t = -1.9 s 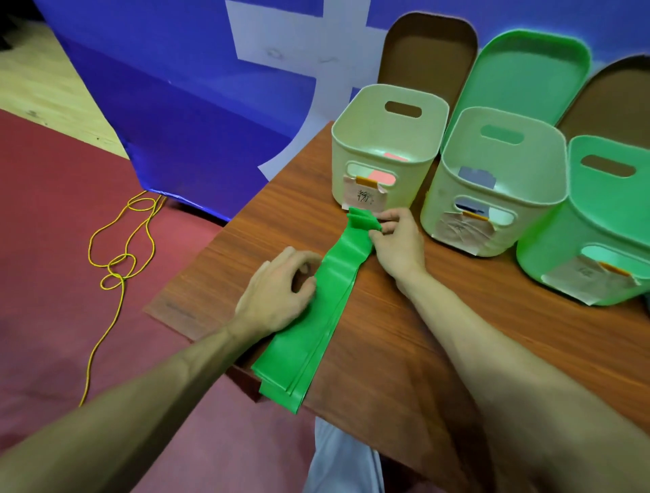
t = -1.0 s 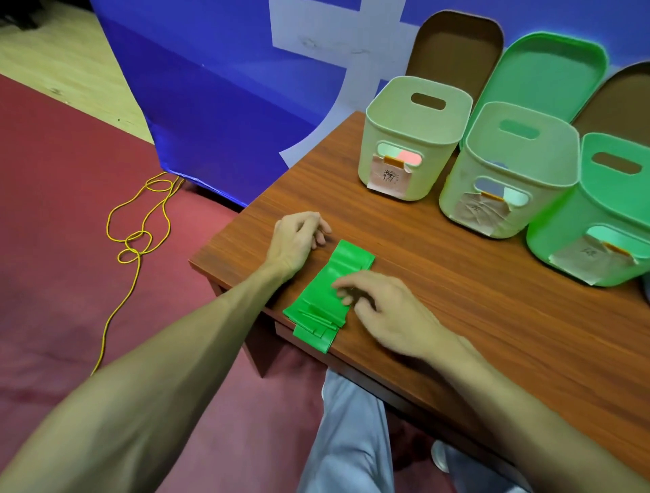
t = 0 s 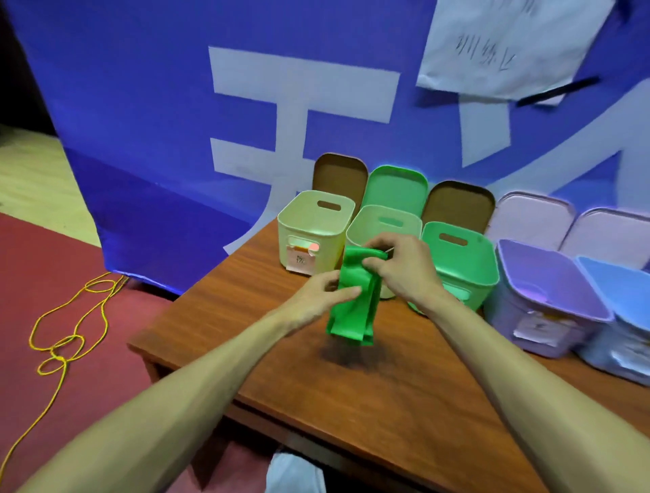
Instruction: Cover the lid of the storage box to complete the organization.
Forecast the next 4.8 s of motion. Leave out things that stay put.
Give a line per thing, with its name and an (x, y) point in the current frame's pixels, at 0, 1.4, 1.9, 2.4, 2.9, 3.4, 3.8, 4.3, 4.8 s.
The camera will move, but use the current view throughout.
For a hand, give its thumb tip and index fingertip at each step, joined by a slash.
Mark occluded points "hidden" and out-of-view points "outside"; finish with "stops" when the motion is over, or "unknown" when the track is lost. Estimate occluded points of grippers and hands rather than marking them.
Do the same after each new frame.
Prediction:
stack of green resistance bands: (356, 295) (452, 271) (444, 278) stops
left hand: (360, 287)/(365, 282) (447, 279)/(442, 277) (448, 243)/(447, 239) (397, 228)/(400, 229) (347, 192)/(351, 192) (354, 170)/(354, 165) (336, 151)/(332, 146) (327, 161)/(318, 162) (316, 150)/(311, 160)
right hand: (365, 259)/(362, 248) (456, 253)/(454, 248) (480, 250)/(468, 244) (485, 250)/(475, 239) (434, 219)/(427, 208) (396, 188)/(395, 177) (377, 163)/(376, 159) (359, 172)/(356, 176) (362, 169)/(359, 175)

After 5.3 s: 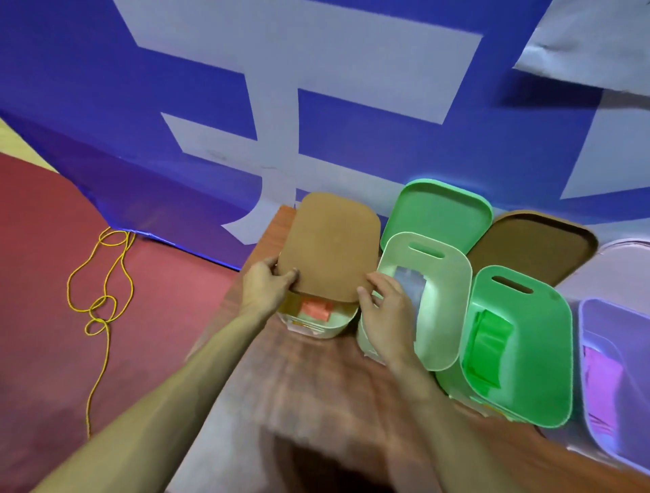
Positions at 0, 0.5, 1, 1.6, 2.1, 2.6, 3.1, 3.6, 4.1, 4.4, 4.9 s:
brown plastic lid: (330, 247) (325, 265) (322, 262) (325, 263) (316, 261) stops
green plastic lid: (438, 217) (438, 217) (438, 217) (438, 217) (437, 214) (440, 223) (430, 269) (419, 298) (420, 302) (425, 302) (433, 303)
left hand: (297, 272)/(292, 266) (279, 293)/(275, 271) (280, 282)/(274, 264) (296, 252)/(293, 227) (409, 209)/(409, 186) (417, 190)/(421, 193) (387, 276)/(383, 258) (366, 324)/(369, 297) (375, 340)/(373, 317) (405, 322)/(414, 305) (521, 239)/(523, 230)
right hand: (359, 288)/(363, 274) (344, 318)/(358, 296) (342, 313)/(351, 299) (367, 276)/(369, 275) (483, 220)/(483, 196) (485, 222)/(479, 221) (464, 313)/(462, 309) (442, 359)/(462, 336) (440, 365)/(457, 340) (459, 360)/(460, 343) (590, 266)/(592, 240)

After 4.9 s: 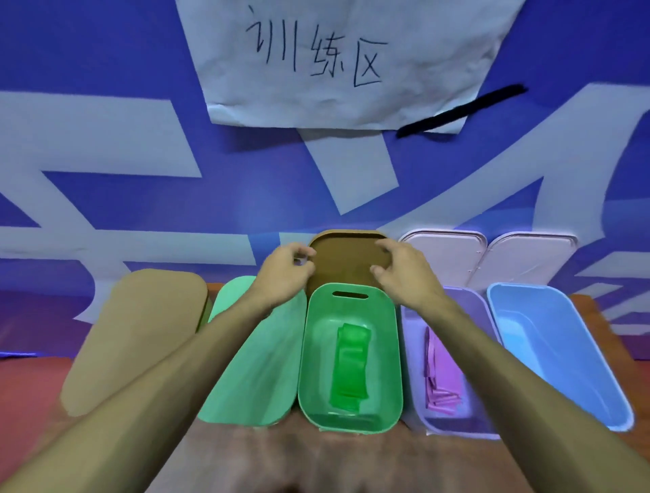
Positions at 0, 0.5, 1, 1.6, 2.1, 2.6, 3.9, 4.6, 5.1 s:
brown plastic lid: (347, 260) (349, 264) (355, 284) (356, 352) (355, 356) (355, 356) (373, 359) stops
pale pink plastic lid: (445, 259) (445, 259) (445, 259) (445, 259) (445, 259) (445, 259) (462, 279) (469, 362) (470, 359)
left hand: (312, 260)/(316, 251) (327, 243)/(327, 238) (321, 265)/(325, 277) (317, 399)/(306, 353) (321, 425)/(318, 400) (337, 407)/(334, 386) (447, 254)/(435, 266) (444, 424)/(444, 390) (456, 434)/(437, 382)
right hand: (374, 267)/(374, 243) (377, 253)/(381, 239) (393, 285)/(388, 286) (375, 423)/(401, 384) (380, 433)/(397, 393) (403, 412)/(399, 395) (515, 277)/(511, 288) (526, 445)/(515, 433) (527, 443)/(519, 428)

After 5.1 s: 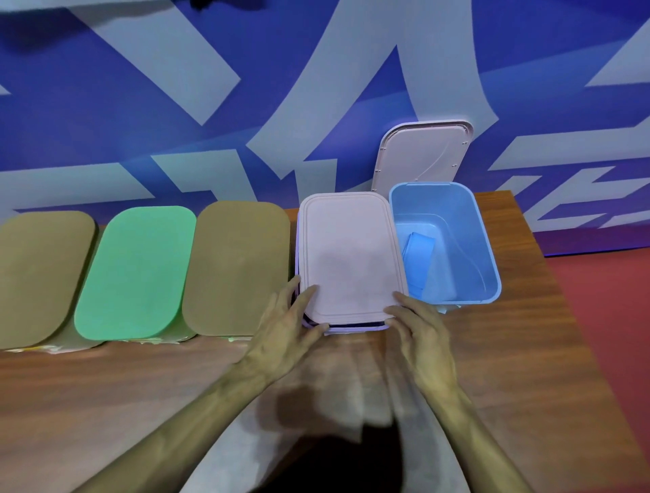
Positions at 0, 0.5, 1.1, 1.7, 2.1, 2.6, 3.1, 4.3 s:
pale pink plastic lid: (421, 158) (421, 158) (421, 158) (421, 158) (426, 155) (447, 171) (438, 244) (440, 252)
left hand: (326, 322)/(314, 281) (314, 318)/(308, 284) (298, 315)/(294, 295) (386, 187)/(381, 161) (417, 158)/(399, 125) (423, 149)/(413, 159) (413, 287)/(413, 268) (427, 306)/(421, 273)
right hand: (398, 323)/(390, 311) (397, 321)/(402, 303) (389, 315)/(395, 300) (451, 175)/(453, 154) (453, 143)/(471, 111) (507, 155)/(497, 159) (480, 288)/(483, 268) (503, 298)/(500, 270)

